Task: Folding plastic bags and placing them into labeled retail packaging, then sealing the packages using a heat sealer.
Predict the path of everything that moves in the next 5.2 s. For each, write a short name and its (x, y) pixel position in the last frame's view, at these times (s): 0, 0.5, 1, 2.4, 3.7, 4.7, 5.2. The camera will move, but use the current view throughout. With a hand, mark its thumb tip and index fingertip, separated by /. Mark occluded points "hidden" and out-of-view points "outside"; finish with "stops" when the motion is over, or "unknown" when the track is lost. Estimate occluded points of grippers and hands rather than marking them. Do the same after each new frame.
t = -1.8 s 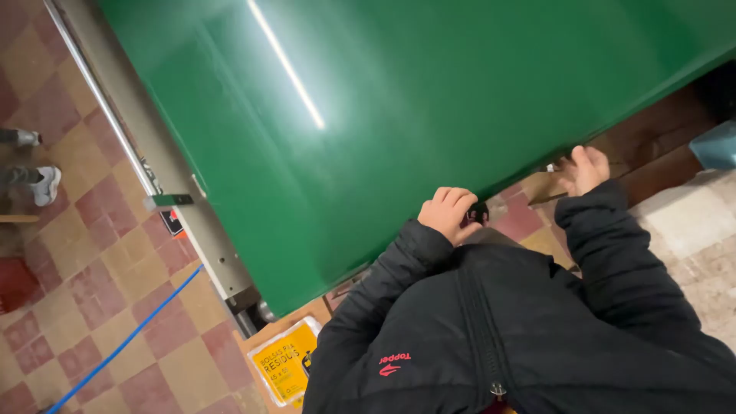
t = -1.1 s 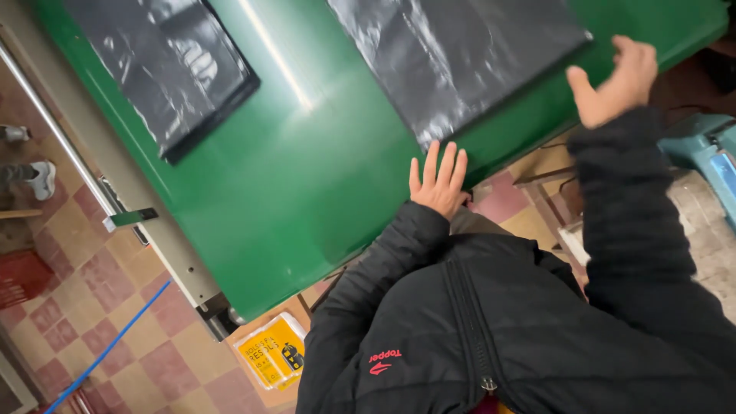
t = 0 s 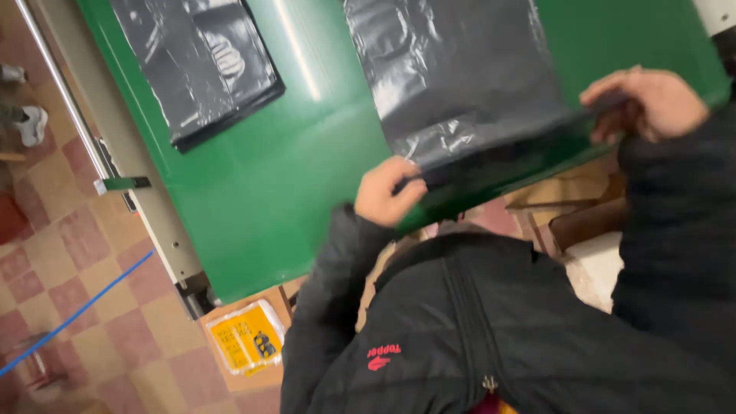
stack of black plastic bags: (466, 92) (453, 68) (448, 83) (458, 135) (497, 114) stops
stack of black plastic bags: (201, 60) (201, 60) (201, 60) (201, 60) (178, 60) (231, 119) (271, 118)
left hand: (420, 177)/(416, 168) (380, 100)/(374, 93) (378, 106)/(366, 102) (434, 181)/(404, 120) (287, 116)/(246, 94) (252, 216)/(248, 209) (245, 148)/(242, 145)
right hand: (620, 77)/(594, 94) outside outside (484, 121)/(515, 67) (354, 92)/(357, 81) (319, 121)/(333, 127) (331, 89)/(348, 98)

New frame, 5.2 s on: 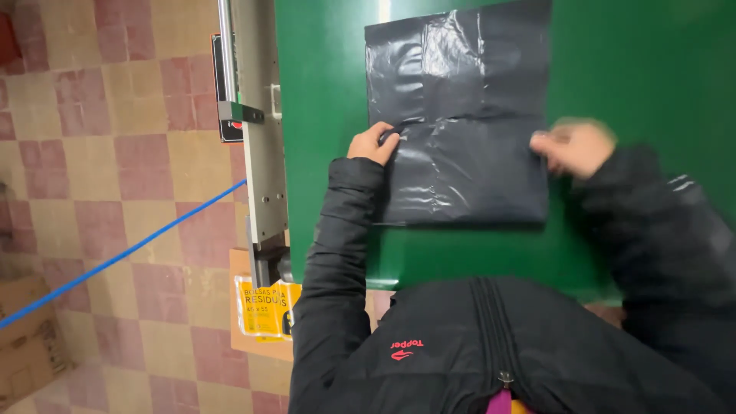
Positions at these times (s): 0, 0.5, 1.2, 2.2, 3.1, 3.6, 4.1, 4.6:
stack of black plastic bags: (460, 121) (452, 110) (448, 194) (495, 221) (465, 223) (473, 235) (518, 273) (506, 279)
yellow labeled retail package: hidden hidden hidden hidden (272, 325) (284, 302) (385, 213) (460, 188)
left hand: (397, 131)/(390, 123) (380, 121)/(373, 119) (434, 146)/(423, 120) (451, 210)/(447, 219) (328, 293)/(323, 289) (306, 299)/(306, 297) (422, 215)/(419, 214) (481, 206)/(471, 184)

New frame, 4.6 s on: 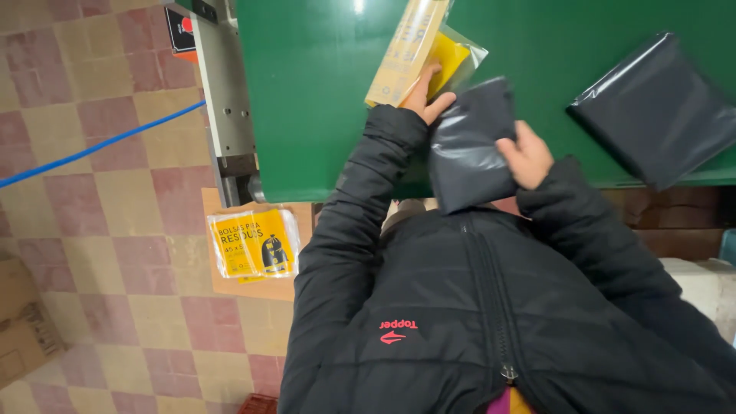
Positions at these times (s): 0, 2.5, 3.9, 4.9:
stack of black plastic bags: (655, 112) (644, 99) (646, 154) (606, 142)
yellow labeled retail package: (423, 55) (385, 114) stops
yellow labeled retail package: (255, 244) (222, 202) (590, 37) (583, 83)
left hand: (450, 93)/(439, 72) (228, 204)/(232, 203) (623, 100)/(639, 79) (514, 128)/(510, 121)
right hand: (500, 140)/(499, 126) (620, 89)/(661, 71) (609, 156)/(621, 123) (667, 113)/(666, 128)

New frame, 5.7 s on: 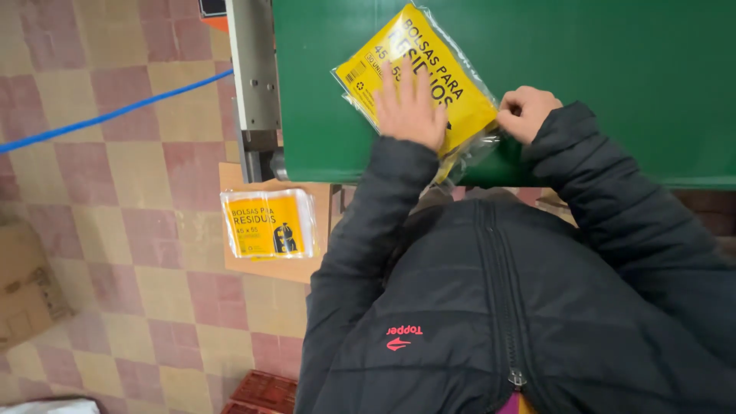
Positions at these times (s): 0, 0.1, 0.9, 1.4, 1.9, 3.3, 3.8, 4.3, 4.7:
yellow labeled retail package: (366, 106) (366, 106) (420, 109) (730, 305) (659, 359) (677, 385) (692, 390) (727, 413) outside
yellow labeled retail package: (416, 86) (420, 85) (426, 100) outside (648, 341) (652, 282) (656, 277) (706, 315) (727, 333)
left hand: (442, 109)/(422, 70) (454, 106)/(432, 64) (462, 130)/(433, 82) (684, 280)/(715, 279) (691, 348)/(693, 342) outside/(734, 249) outside outside outside
right hand: (502, 113)/(506, 111) (503, 114)/(508, 114) (507, 115)/(516, 110) outside (681, 383)/(689, 373) (706, 413)/outside outside outside outside

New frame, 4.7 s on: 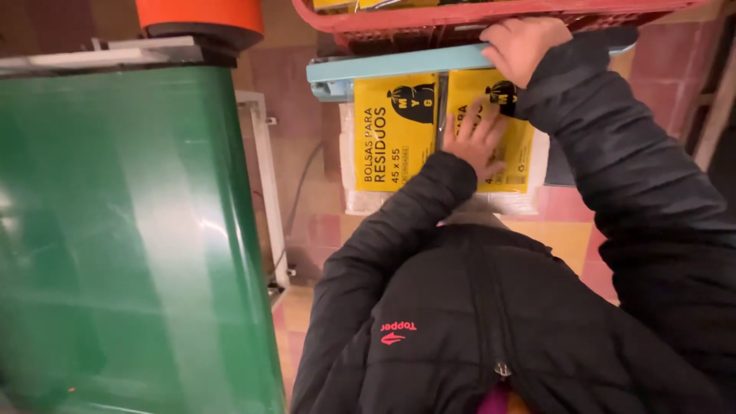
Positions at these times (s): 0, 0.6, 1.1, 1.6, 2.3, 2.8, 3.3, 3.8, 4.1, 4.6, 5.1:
yellow labeled retail package: (491, 130) (488, 132) (487, 130) (483, 132) (483, 132) (484, 134) (482, 125) (482, 139) (482, 139) (493, 136) (640, 154)
yellow labeled retail package: (394, 132) (394, 132) (394, 132) (397, 132) (397, 129) (395, 137) (395, 137) (394, 140) (394, 131) (409, 125) (358, 145)
light blue heat sealer arm: (466, 58) (446, 63) (448, 60) (451, 64) (448, 68) (446, 79) (443, 78) (445, 67) (468, 36) stops
left hand: (501, 166)/(501, 120) (489, 164)/(497, 123) (472, 193)/(486, 178) (444, 158)/(431, 122) (436, 146)/(416, 102) (528, 160)/(522, 116) (527, 159)/(521, 115) (438, 149)/(420, 127) (387, 142)/(343, 122) (393, 127)/(383, 123) (338, 172)/(324, 167)
right hand: (490, 46)/(493, 37) (484, 55)/(488, 42) (486, 54)/(489, 42) (488, 54)/(489, 43) (492, 57)/(491, 46) (489, 62)/(489, 50) (486, 59)/(486, 47) (486, 52)/(484, 45) (531, 74)/(523, 99) (499, 134)/(504, 114) (647, 163)/(656, 137)

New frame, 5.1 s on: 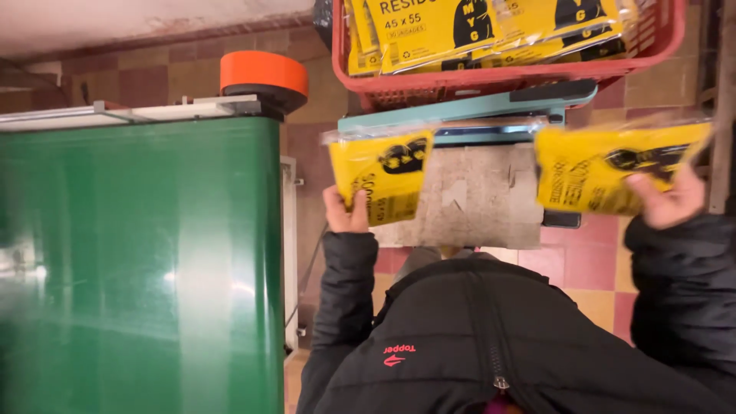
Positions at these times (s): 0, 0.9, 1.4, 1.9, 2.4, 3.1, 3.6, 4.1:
yellow labeled retail package: (615, 169) (517, 14) hidden hidden hidden hidden hidden hidden
yellow labeled retail package: (379, 176) (414, 26) hidden hidden hidden hidden hidden hidden
stack of black plastic bags: hidden hidden hidden hidden (179, 281) (180, 294) (213, 259) (182, 288)
left hand: (363, 191)/(351, 187) (338, 236)/(330, 230) (284, 362)/(299, 365) (275, 395)/(262, 391) (270, 340)/(237, 329) (195, 330)/(197, 325) (202, 312)/(205, 312) (196, 320)/(206, 330)
right hand: (625, 180)/(628, 159) outside (334, 220)/(328, 213) (305, 246)/(306, 229) (290, 253)/(294, 238) (272, 211)/(258, 195) unknown

